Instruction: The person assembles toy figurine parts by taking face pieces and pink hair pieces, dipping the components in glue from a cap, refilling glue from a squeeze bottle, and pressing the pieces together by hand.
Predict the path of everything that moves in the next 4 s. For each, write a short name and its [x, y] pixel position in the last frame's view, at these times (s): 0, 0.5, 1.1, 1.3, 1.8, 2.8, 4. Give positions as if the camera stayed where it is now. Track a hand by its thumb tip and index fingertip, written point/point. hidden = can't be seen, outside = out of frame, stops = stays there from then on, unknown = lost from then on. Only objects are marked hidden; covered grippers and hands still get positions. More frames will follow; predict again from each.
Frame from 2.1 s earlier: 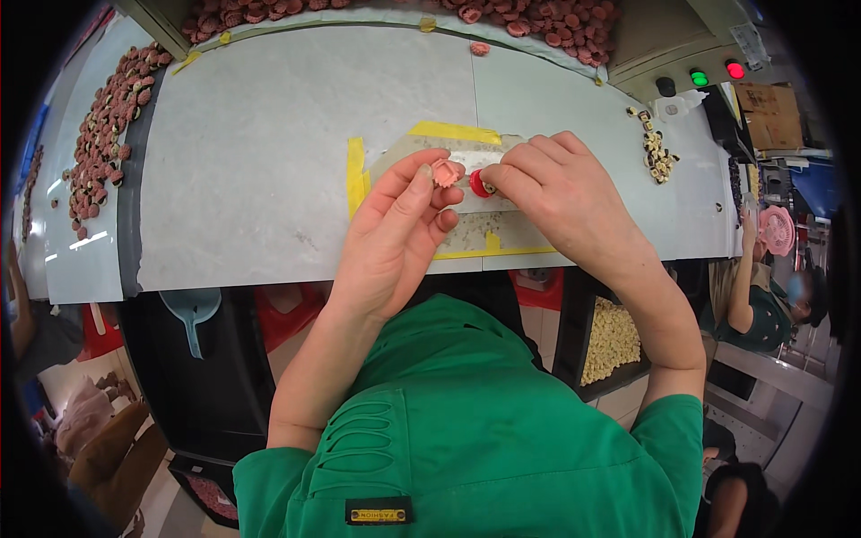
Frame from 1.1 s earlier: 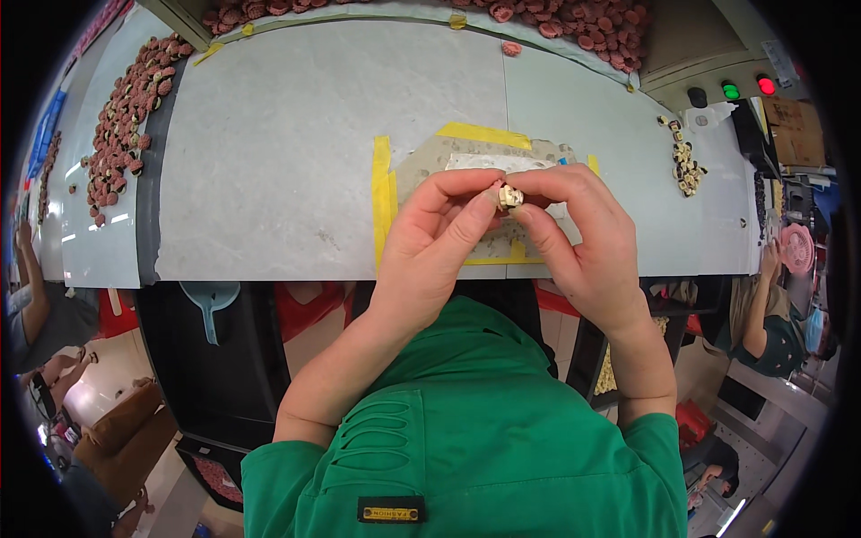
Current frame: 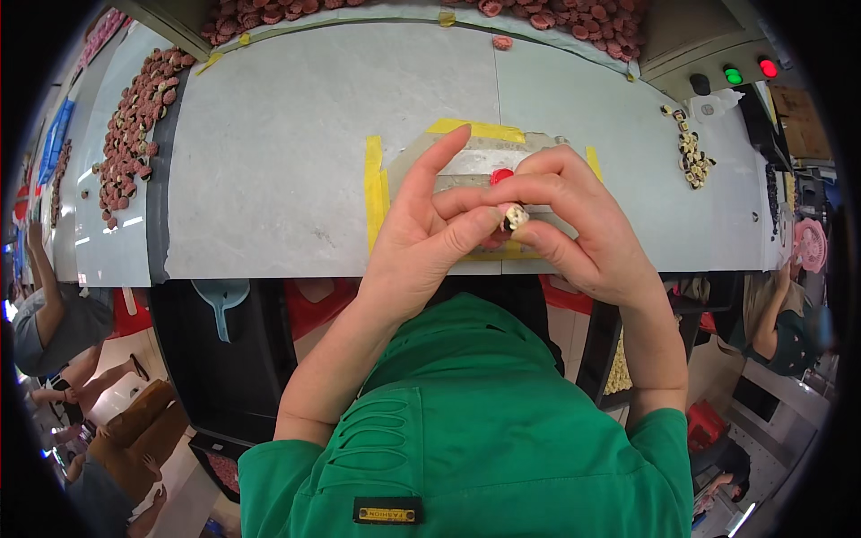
pink hair piece: [502, 229] [535, 237] [568, 246] [573, 247] hidden hidden hidden
cream and black face piece: [515, 217] [538, 228] [561, 240] [566, 242] hidden hidden hidden
pink hair piece: [502, 43] [502, 43] [502, 43] [502, 43] [502, 43] [396, 118] [476, 171]
cream and black face piece: [665, 110] [665, 110] [665, 110] [665, 110] [665, 110] [612, 150] [520, 186]
left hand: [489, 211]/[468, 141] [531, 232]/[530, 181] [560, 221]/[558, 198] [567, 227]/[562, 199] [281, 113]/[284, 101] [404, 117]/[413, 97] [456, 182]/[468, 144]
right hand: [520, 232]/[505, 195] [539, 255]/[523, 219] [576, 253]/[560, 222] [581, 251]/[562, 226] [683, 161]/[682, 150] [629, 160]/[624, 141] [532, 197]/[530, 177]

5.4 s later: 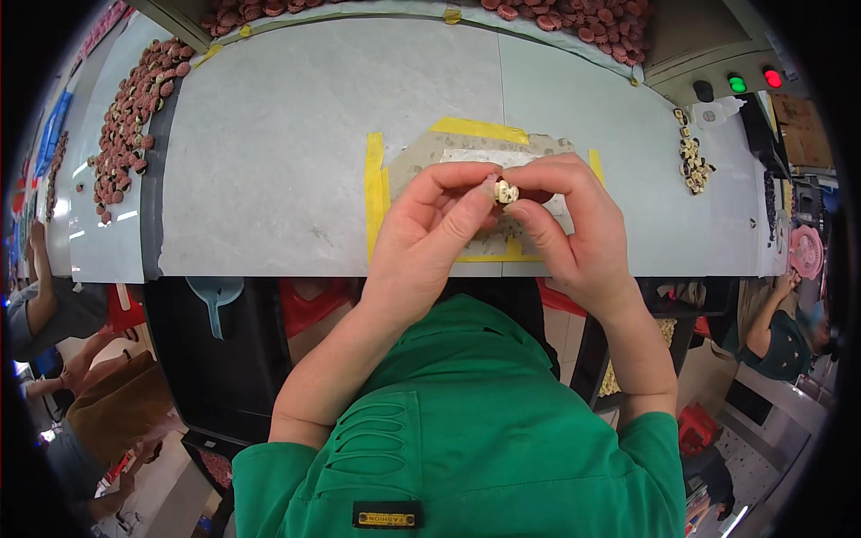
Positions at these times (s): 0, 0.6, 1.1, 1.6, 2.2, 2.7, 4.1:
pink hair piece: [492, 184] [515, 207] [532, 226] [535, 229] hidden hidden hidden
cream and black face piece: [506, 192] [530, 230] [530, 223] [537, 227] hidden hidden hidden
pink hair piece: hidden hidden hidden hidden hidden [506, 10] [465, 181]
cream and black face piece: hidden hidden hidden hidden hidden [604, 153] [503, 187]
left hand: [482, 196]/[492, 171] [500, 217]/[481, 140] [523, 215]/[522, 165] [523, 213]/[523, 169] [276, 62]/[284, 32] [508, 23]/[507, 11] [458, 194]/[466, 150]
right hand: [515, 209]/[515, 181] [520, 245]/[518, 201] [534, 251]/[518, 214] [548, 236]/[521, 214] [684, 122]/[686, 110] [611, 168]/[614, 153] [521, 195]/[516, 179]

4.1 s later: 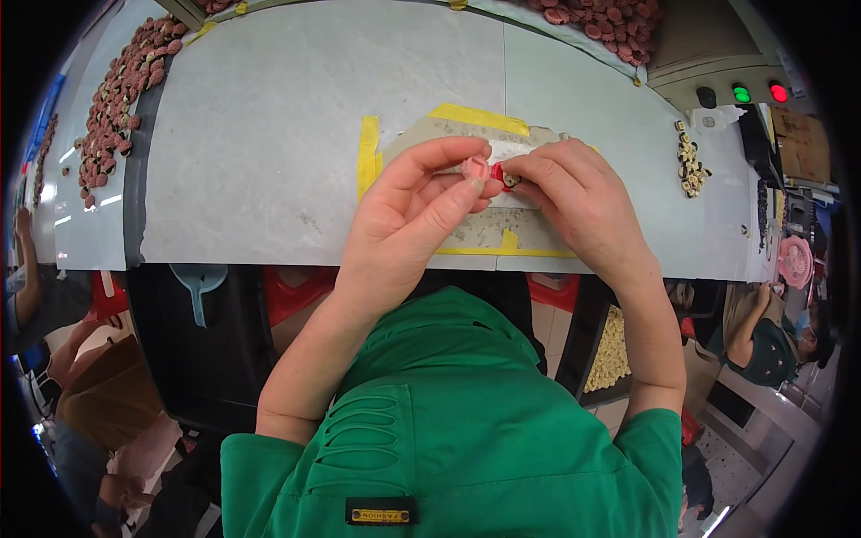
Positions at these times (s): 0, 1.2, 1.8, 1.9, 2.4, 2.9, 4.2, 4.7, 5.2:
pink hair piece: [475, 169] [514, 200] [541, 217] [537, 221] [532, 233] hidden hidden hidden hidden
cream and black face piece: [510, 179] [524, 209] [530, 219] [526, 217] [524, 231] hidden hidden hidden hidden
pink hair piece: hidden hidden hidden hidden hidden hidden [559, 8] [475, 70] [462, 166]
left hand: [468, 183]/[477, 137] [499, 202]/[484, 136] [531, 200]/[527, 161] [527, 196]/[529, 164] [526, 208]/[529, 170] [510, 232]/[509, 174] [555, 20]/[552, 4] [484, 76]/[476, 58] [472, 191]/[475, 152]
right hand: [528, 188]/[525, 171] [519, 221]/[523, 174] [536, 236]/[521, 199] [543, 232]/[522, 198] [540, 236]/[519, 215] [540, 250]/[517, 221] [640, 154]/[644, 144] [640, 168]/[641, 151] [632, 164]/[631, 149]

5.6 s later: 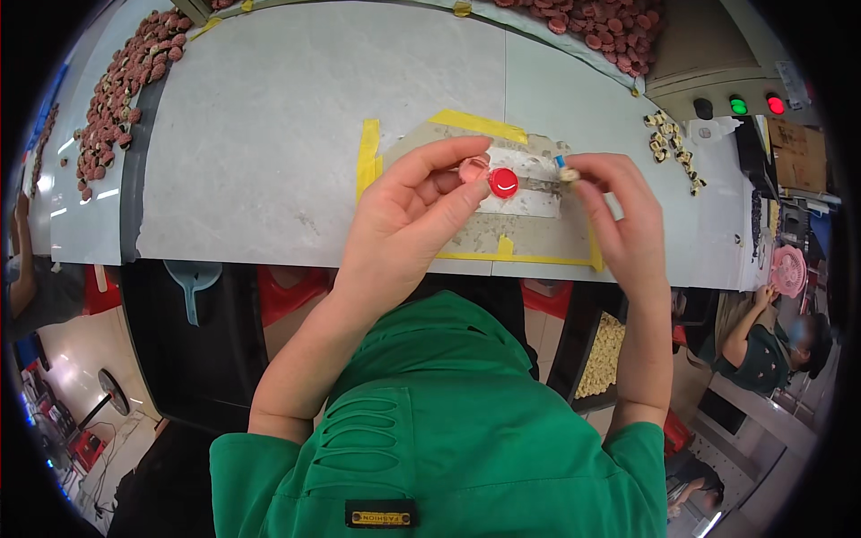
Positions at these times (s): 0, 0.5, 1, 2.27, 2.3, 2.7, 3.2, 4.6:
pink hair piece: [472, 171] [474, 175] [465, 164] [497, 188] [498, 191] [508, 217] [538, 226] hidden
cream and black face piece: [568, 175] [534, 185] [510, 185] [510, 192] [511, 196] [522, 216] [528, 218] hidden
left hand: [483, 193]/[479, 147] [474, 196]/[477, 149] [463, 181]/[466, 140] [485, 199]/[491, 166] [486, 201]/[490, 166] [496, 205]/[486, 135] [531, 201]/[529, 165] [222, 84]/[225, 68]
right hand: [588, 183]/[583, 161] [553, 196]/[544, 173] [525, 195]/[525, 177] [517, 206]/[518, 179] [517, 209]/[520, 182] [501, 235]/[512, 192] [536, 246]/[526, 208] [664, 173]/[669, 150]

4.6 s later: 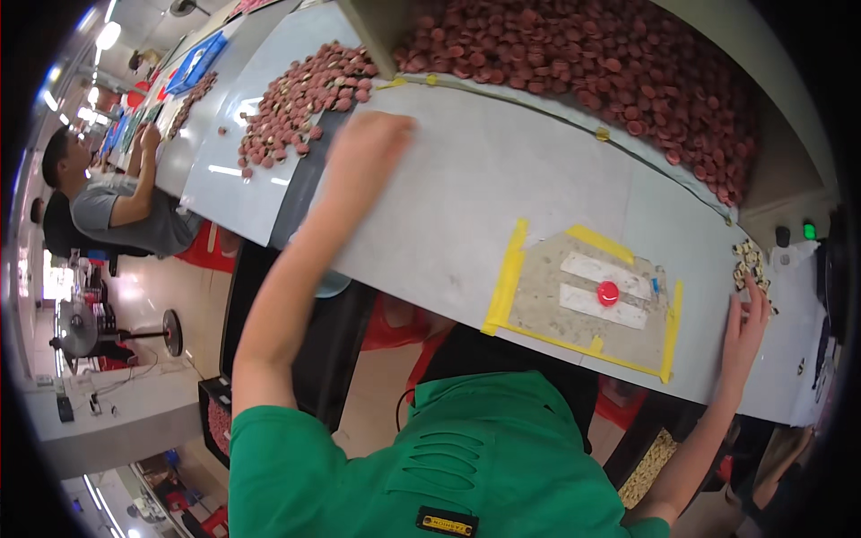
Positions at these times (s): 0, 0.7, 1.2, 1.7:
pink hair piece: hidden hidden [565, 254] [592, 278]
left hand: [403, 142]/[408, 130] [630, 127]/[625, 115] [567, 268]/[574, 236] [580, 276]/[600, 257]
right hand: [740, 297]/[748, 275] [700, 304]/[709, 292] [695, 311]/[703, 294] [705, 304]/[707, 287]

